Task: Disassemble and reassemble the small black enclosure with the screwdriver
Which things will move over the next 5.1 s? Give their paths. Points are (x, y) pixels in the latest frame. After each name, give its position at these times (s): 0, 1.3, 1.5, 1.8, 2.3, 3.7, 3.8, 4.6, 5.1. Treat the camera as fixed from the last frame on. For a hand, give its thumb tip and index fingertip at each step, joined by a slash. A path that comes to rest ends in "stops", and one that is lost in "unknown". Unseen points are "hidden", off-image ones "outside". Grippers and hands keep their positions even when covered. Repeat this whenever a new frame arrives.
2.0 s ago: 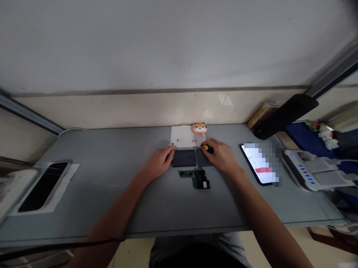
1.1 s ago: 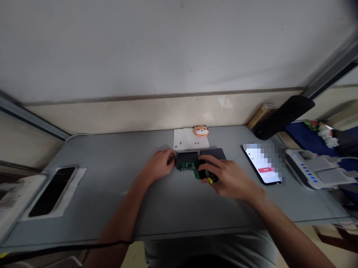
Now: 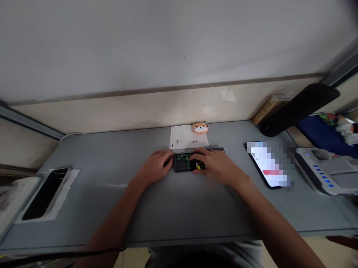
black and yellow screwdriver: (200, 165) (214, 140) (217, 138) (220, 138) (215, 144) (213, 146) (213, 146) (210, 148) (208, 149)
tiny black screw: (194, 141) (194, 141) (190, 141) (193, 144) (187, 157) (186, 158) (186, 158) hidden hidden
left hand: (170, 159)/(175, 158) (191, 170)/(192, 153) (192, 170)/(192, 154) (193, 170)/(193, 157) (187, 159)/(187, 157) (182, 159)/(185, 161) (182, 159)/(184, 160) (184, 162)/(188, 159) (191, 170)/(191, 154)
right hand: (195, 167)/(189, 160) (222, 127)/(214, 138) (228, 125)/(218, 136) (230, 123)/(223, 135) (224, 126)/(219, 141) (219, 127)/(213, 143) (218, 128)/(213, 143) (208, 142)/(210, 142) (203, 144)/(206, 145)

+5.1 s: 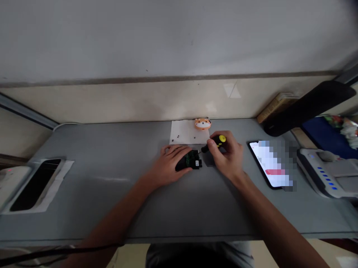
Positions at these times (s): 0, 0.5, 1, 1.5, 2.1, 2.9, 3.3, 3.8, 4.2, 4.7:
black and yellow screwdriver: (211, 145) (211, 146) (210, 147) (211, 147) (214, 146) (218, 145) stops
left hand: (191, 167)/(192, 150) (191, 166)/(192, 151) (191, 166)/(192, 153) (191, 166)/(193, 152) (185, 161)/(189, 151) (174, 153)/(178, 154) (185, 155)/(185, 150) (190, 158)/(190, 158) stops
right hand: (207, 140)/(209, 141) (207, 140)/(209, 142) (206, 141)/(209, 143) (206, 141)/(209, 143) (213, 139)/(215, 142) (219, 136)/(220, 140) (222, 135)/(221, 140) (226, 132)/(223, 138) stops

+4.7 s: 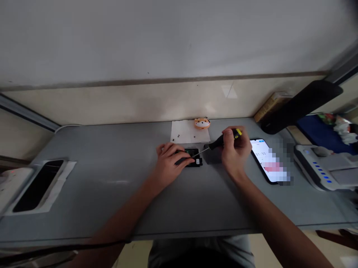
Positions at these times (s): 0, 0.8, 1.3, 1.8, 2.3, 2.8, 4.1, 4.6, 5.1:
black and yellow screwdriver: (218, 141) (215, 142) (214, 143) (214, 144) (215, 144) (213, 147) (206, 138) stops
left hand: (193, 158)/(189, 159) (196, 169)/(194, 148) (194, 163)/(194, 149) (193, 164)/(195, 150) (192, 163)/(194, 149) (193, 163)/(194, 150) (194, 165)/(191, 159) stops
right hand: (227, 128)/(223, 135) (220, 130)/(219, 135) (211, 136)/(213, 138) (215, 136)/(215, 139) (215, 137)/(215, 140) (213, 141)/(213, 143) (196, 131)/(203, 138) (197, 130)/(201, 137) (195, 130)/(200, 138)

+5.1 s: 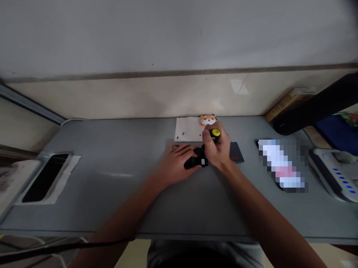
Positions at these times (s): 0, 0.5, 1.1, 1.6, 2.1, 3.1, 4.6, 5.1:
black and yellow screwdriver: (214, 137) (217, 131) (222, 132) (217, 134) stops
left hand: (199, 165)/(196, 159) (199, 165)/(196, 157) (200, 165)/(201, 156) (199, 164)/(198, 159) (200, 163)/(202, 157) (199, 162)/(200, 156) (185, 147)/(187, 143) (183, 145)/(186, 145)
right hand: (202, 129)/(207, 138) (224, 117)/(213, 125) (233, 113)/(220, 124) (231, 117)/(217, 128) (235, 117)/(219, 125) (235, 116)/(218, 126) (229, 115)/(218, 131) (227, 115)/(217, 131)

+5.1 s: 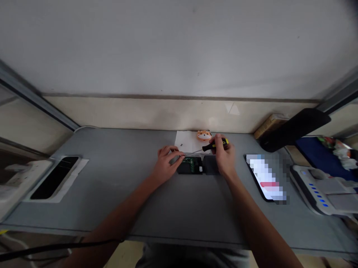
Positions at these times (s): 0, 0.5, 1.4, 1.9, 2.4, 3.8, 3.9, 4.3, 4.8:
black and yellow screwdriver: (210, 147) (210, 147) (205, 149) (203, 149) (191, 145) (198, 144) (201, 145) (198, 146) (197, 146)
left hand: (181, 155)/(183, 156) (181, 155)/(183, 155) (174, 156)/(181, 155) (180, 158)/(184, 160) stops
right hand: (216, 132)/(210, 144) (217, 132)/(211, 145) (204, 138)/(203, 148) (201, 139)/(202, 149) (183, 140)/(189, 147) (196, 133)/(199, 139) (198, 133)/(201, 140) (201, 134)/(201, 141) (203, 133)/(202, 141)

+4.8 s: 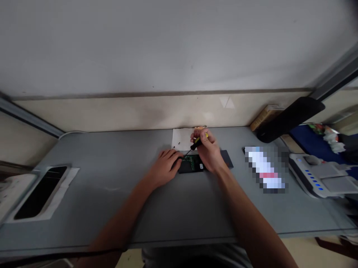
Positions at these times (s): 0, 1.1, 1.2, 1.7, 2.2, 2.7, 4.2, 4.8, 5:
black and yellow screwdriver: (196, 144) (197, 143) (201, 145) (195, 144) (200, 138) (233, 164) (202, 139) (205, 137) (208, 139)
black enclosure cover: (223, 159) (223, 159) (223, 159) (223, 159) (223, 159) (221, 162) (197, 163) (192, 155) (192, 154)
left hand: (179, 159)/(184, 158) (178, 159)/(183, 158) (178, 159)/(184, 158) (178, 158)/(184, 158) (179, 159)/(184, 158) (183, 173)/(189, 156) (189, 174)/(189, 159) (178, 154)/(183, 161) (175, 151)/(181, 160)
right hand: (202, 130)/(201, 138) (203, 131)/(201, 137) (199, 133)/(202, 140) (204, 135)/(197, 139) (207, 129)/(198, 129) (227, 169)/(219, 157) (207, 134)/(202, 138) (215, 130)/(205, 136) (218, 130)/(208, 137)

